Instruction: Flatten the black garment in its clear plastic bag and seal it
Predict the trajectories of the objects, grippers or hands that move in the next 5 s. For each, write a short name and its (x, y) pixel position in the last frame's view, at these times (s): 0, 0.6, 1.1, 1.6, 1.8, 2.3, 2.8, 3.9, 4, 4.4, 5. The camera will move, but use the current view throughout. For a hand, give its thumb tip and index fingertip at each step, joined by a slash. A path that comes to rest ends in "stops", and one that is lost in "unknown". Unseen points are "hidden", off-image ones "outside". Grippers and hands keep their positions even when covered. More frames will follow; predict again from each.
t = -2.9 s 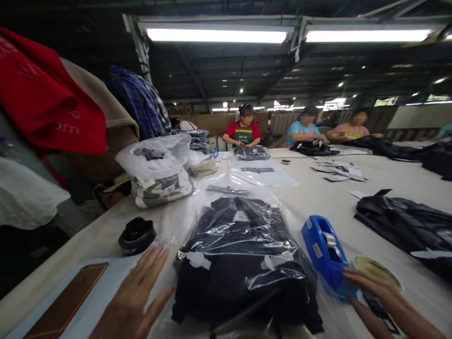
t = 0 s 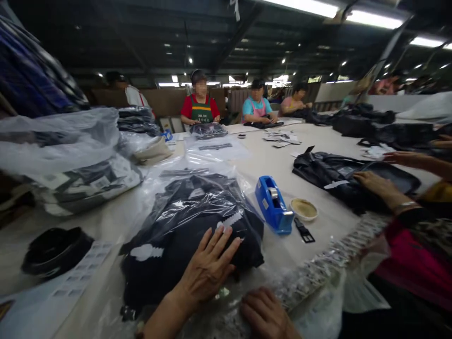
black garment in clear plastic bag: (191, 224) (191, 219) (202, 211) (200, 220) stops
left hand: (229, 261)/(241, 241) (227, 263)/(235, 241) (226, 262)/(234, 240) (229, 263)/(236, 237) (233, 268)/(238, 240) (235, 276)/(245, 258) (230, 270)/(241, 255) (224, 275)/(222, 281) (224, 273)/(222, 279) (228, 276)/(235, 273) (230, 277)/(242, 266)
right hand: (251, 317)/(240, 308) (278, 301)/(261, 286) (268, 289)/(262, 292) (276, 298)/(258, 289) (276, 293)/(262, 287) (273, 296)/(261, 290) (268, 282)/(258, 283) (262, 274)/(257, 280) (261, 273)/(257, 280) (263, 270)/(255, 276) (268, 270)/(260, 271)

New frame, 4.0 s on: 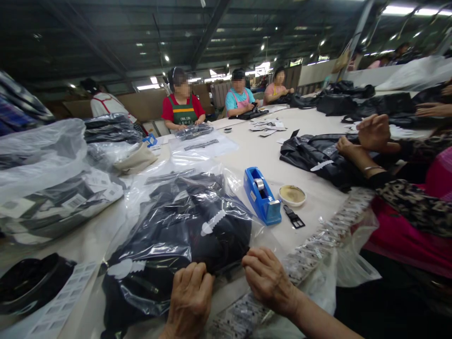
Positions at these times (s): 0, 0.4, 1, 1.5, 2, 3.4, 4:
black garment in clear plastic bag: (180, 226) (180, 225) (179, 225) (176, 227) (178, 226) (175, 232) (174, 233)
left hand: (211, 276)/(211, 282) (214, 278)/(223, 274) (217, 279)/(229, 265) (216, 278)/(227, 266) (218, 278)/(227, 265) (207, 270)/(218, 255) (204, 271)/(216, 254)
right hand: (248, 270)/(246, 277) (249, 266)/(243, 273) (253, 266)/(245, 268) (270, 191)/(274, 199) (271, 195)/(274, 203) (240, 269)/(237, 281) (232, 256)/(232, 269)

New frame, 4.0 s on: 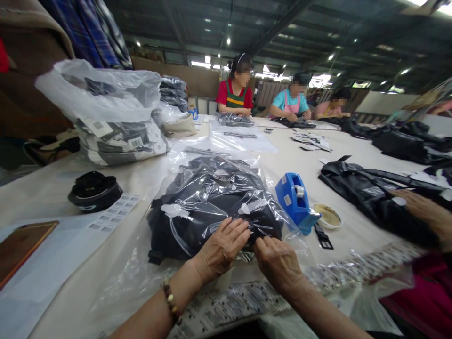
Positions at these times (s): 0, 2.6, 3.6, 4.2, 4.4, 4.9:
black garment in clear plastic bag: (215, 200) (212, 189) (216, 198) (218, 199) (220, 200) (221, 201)
left hand: (239, 242)/(250, 233) (230, 239)/(248, 232) (238, 236)/(245, 235) (199, 278)/(200, 262) (167, 279)/(175, 265) (164, 305)/(167, 280)
right hand: (262, 242)/(259, 252) (258, 237)/(263, 241) (268, 227)/(265, 234) (269, 226)/(266, 231) (267, 228)/(266, 231) (266, 231)/(265, 230)

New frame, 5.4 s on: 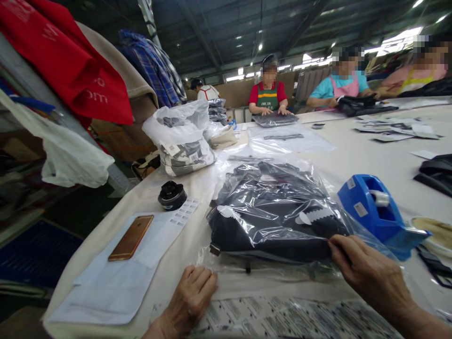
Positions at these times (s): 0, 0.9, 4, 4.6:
black garment in clear plastic bag: (272, 207) (267, 209) (272, 211) (264, 216)
left hand: (214, 283)/(219, 277) (214, 267)/(220, 267) (221, 250)/(221, 255) (219, 250)/(222, 252)

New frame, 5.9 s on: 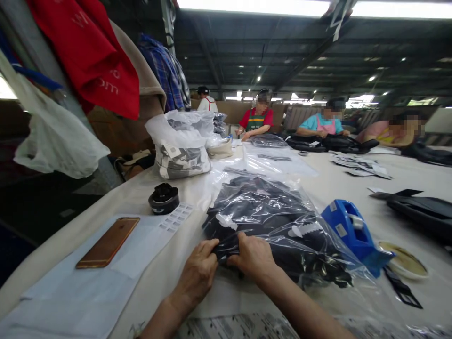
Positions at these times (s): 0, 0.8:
left hand: (212, 257)/(217, 264) (216, 226)/(215, 229)
right hand: (230, 260)/(239, 245) (330, 235)/(331, 231)

